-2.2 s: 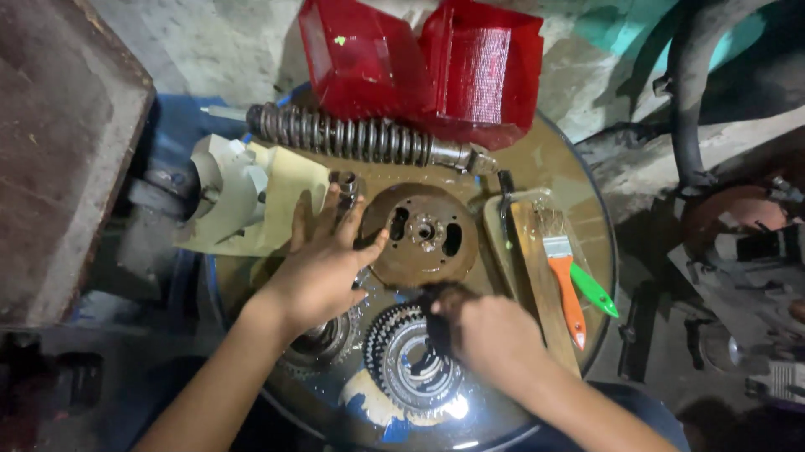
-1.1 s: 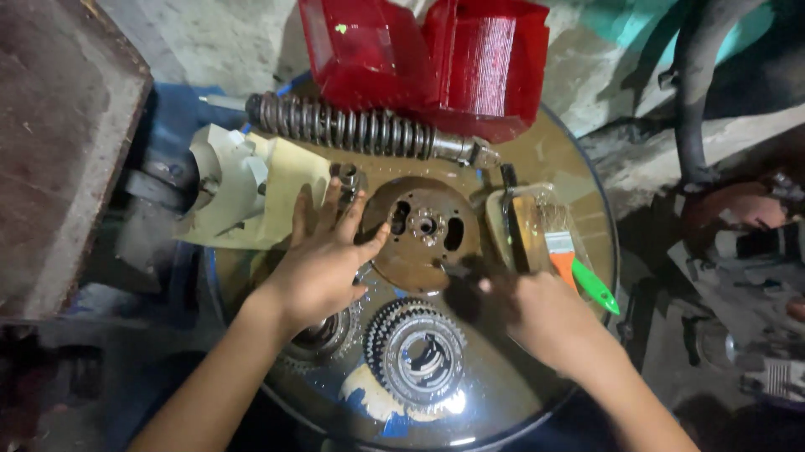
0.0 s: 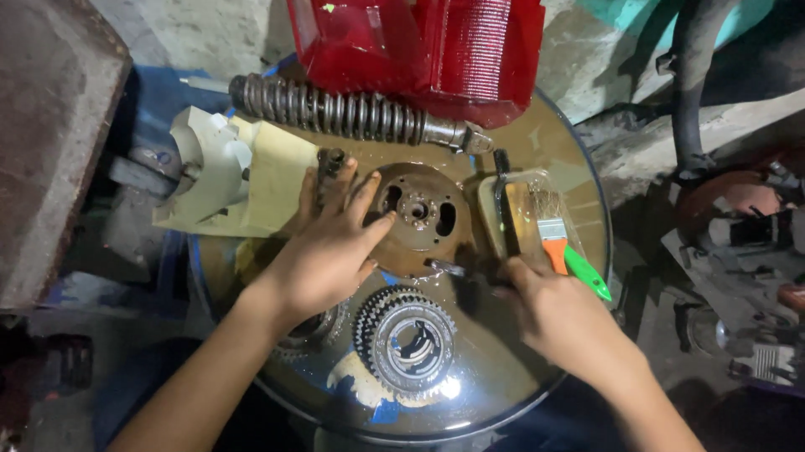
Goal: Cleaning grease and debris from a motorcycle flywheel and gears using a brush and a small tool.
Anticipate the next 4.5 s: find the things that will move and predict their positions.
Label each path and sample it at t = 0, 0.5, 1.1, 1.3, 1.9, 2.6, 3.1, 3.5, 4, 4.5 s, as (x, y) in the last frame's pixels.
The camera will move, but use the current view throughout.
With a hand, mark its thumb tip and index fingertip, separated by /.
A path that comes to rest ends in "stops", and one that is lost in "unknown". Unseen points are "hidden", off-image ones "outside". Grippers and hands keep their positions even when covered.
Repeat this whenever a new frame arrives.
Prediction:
small black wire brush: (475, 276) (437, 254) (428, 269) (440, 266) (486, 283) (445, 282) (446, 271) (437, 280) stops
left hand: (370, 259)/(390, 215) (362, 252)/(382, 214) (359, 255)/(385, 215) (357, 253)/(387, 219) (347, 256)/(396, 224) (338, 260)/(397, 225) (340, 260)/(396, 224) (333, 265)/(395, 225) (330, 264)/(397, 227) (327, 262)/(396, 227)
right hand: (501, 297)/(507, 282) (474, 292)/(458, 268) (474, 303)/(445, 279) (490, 300)/(456, 274) (527, 311)/(500, 300) (458, 303)/(456, 298) (484, 301)/(456, 272) (474, 304)/(452, 289) (460, 309)/(453, 283) (459, 309)/(446, 290)

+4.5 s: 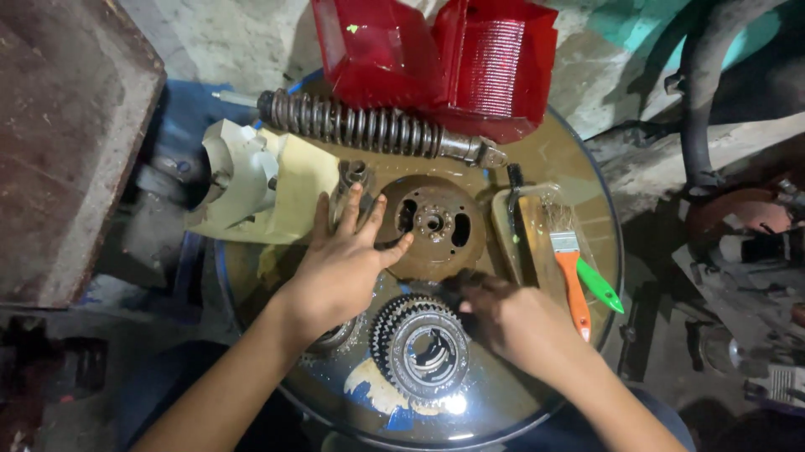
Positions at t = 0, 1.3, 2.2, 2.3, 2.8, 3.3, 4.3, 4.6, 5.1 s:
small black wire brush: (455, 293) (494, 296) (467, 280) (469, 281) (473, 267) (474, 272) (469, 290) (463, 279) (475, 295)
right hand: (473, 318)/(460, 299) (510, 311)/(510, 311) (479, 299)/(483, 292) (477, 301)/(479, 297) (497, 291)/(495, 288) (498, 294)/(496, 290) (487, 302)/(481, 302) (491, 297)/(484, 289) (484, 318)/(488, 313)

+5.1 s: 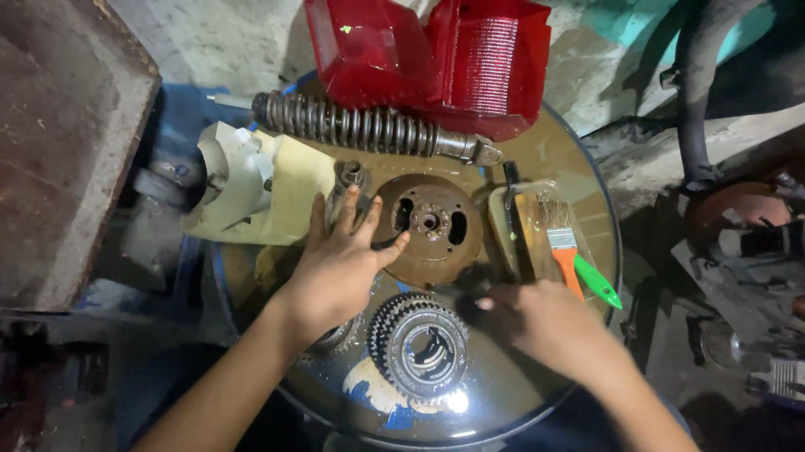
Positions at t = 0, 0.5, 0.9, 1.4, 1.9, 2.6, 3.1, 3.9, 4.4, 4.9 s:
small black wire brush: (473, 294) (487, 297) (437, 295) (431, 286) (496, 301) (432, 285) (421, 287) (478, 293) (484, 280) (475, 294)
right hand: (482, 316)/(486, 312) (502, 307)/(513, 319) (461, 311)/(455, 300) (462, 295)/(445, 292) (534, 324)/(509, 316) (459, 303)/(447, 292) (441, 305)/(445, 304) (516, 317)/(500, 309) (497, 295)/(522, 304) (488, 295)/(507, 309)

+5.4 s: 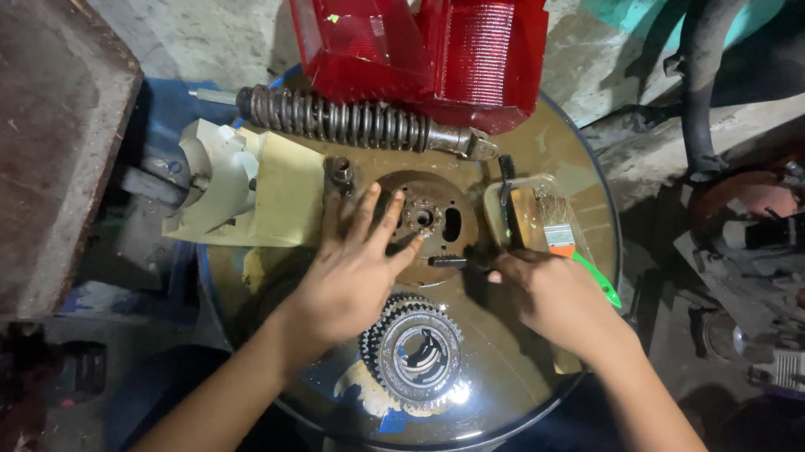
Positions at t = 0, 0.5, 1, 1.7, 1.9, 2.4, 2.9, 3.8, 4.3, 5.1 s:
small black wire brush: (473, 264) (475, 273) (472, 271) (467, 266) (456, 272) (472, 261) (480, 261) (486, 263) (487, 258) (482, 261)
left hand: (372, 272)/(425, 235) (363, 286)/(426, 248) (362, 278)/(409, 241) (352, 277)/(401, 236) (351, 276)/(402, 234) (351, 271)/(392, 245) (353, 269)/(393, 243) (367, 273)/(395, 240) (392, 281)/(401, 240) (380, 283)/(397, 238)
right hand: (501, 285)/(503, 274) (498, 285)/(498, 283) (491, 288)/(500, 285) (499, 283)/(483, 280) (488, 290)/(482, 287) (508, 289)/(493, 268) (510, 277)/(503, 272) (511, 277)/(504, 274) (521, 278)/(511, 272) (509, 278)/(502, 274)

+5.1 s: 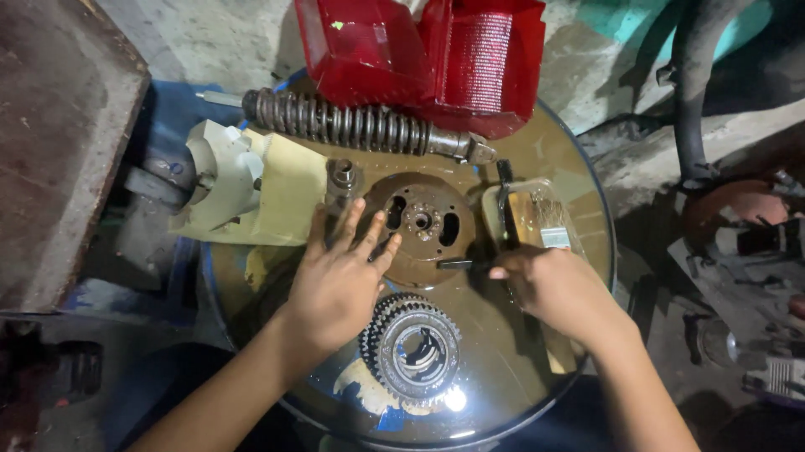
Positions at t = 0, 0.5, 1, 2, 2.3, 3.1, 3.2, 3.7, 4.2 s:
small black wire brush: (479, 264) (469, 266) (453, 269) (440, 272) (447, 269) (442, 274) (457, 270) (477, 265) (468, 264)
left hand: (380, 284)/(397, 240) (373, 279)/(396, 238) (358, 273)/(396, 236) (362, 274)/(398, 241) (369, 272)/(397, 241) (360, 275)/(395, 242) stops
right hand: (506, 280)/(499, 277) (499, 280)/(487, 274) (491, 288)/(476, 280) (473, 290)/(461, 278) (478, 285)/(468, 276) (468, 290)/(454, 281) (492, 293)/(477, 281) (510, 283)/(498, 275) (495, 288)/(479, 275)

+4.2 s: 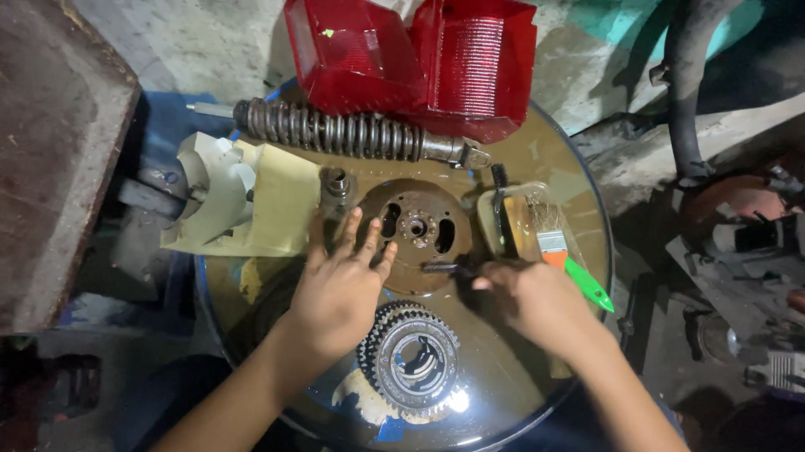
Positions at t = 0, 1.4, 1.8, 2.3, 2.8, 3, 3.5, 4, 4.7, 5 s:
small black wire brush: (465, 270) (465, 281) (462, 278) (477, 273) (477, 272) (447, 284) (465, 277) (487, 300) (461, 278) (462, 276)
right hand: (492, 293)/(476, 280) (500, 299)/(486, 295) (500, 301)/(476, 286) (510, 291)/(510, 294) (513, 291)/(505, 290) (479, 304)/(474, 301) (494, 300)/(488, 292) (522, 325)/(527, 322) (480, 296)/(481, 292) (492, 293)/(486, 288)

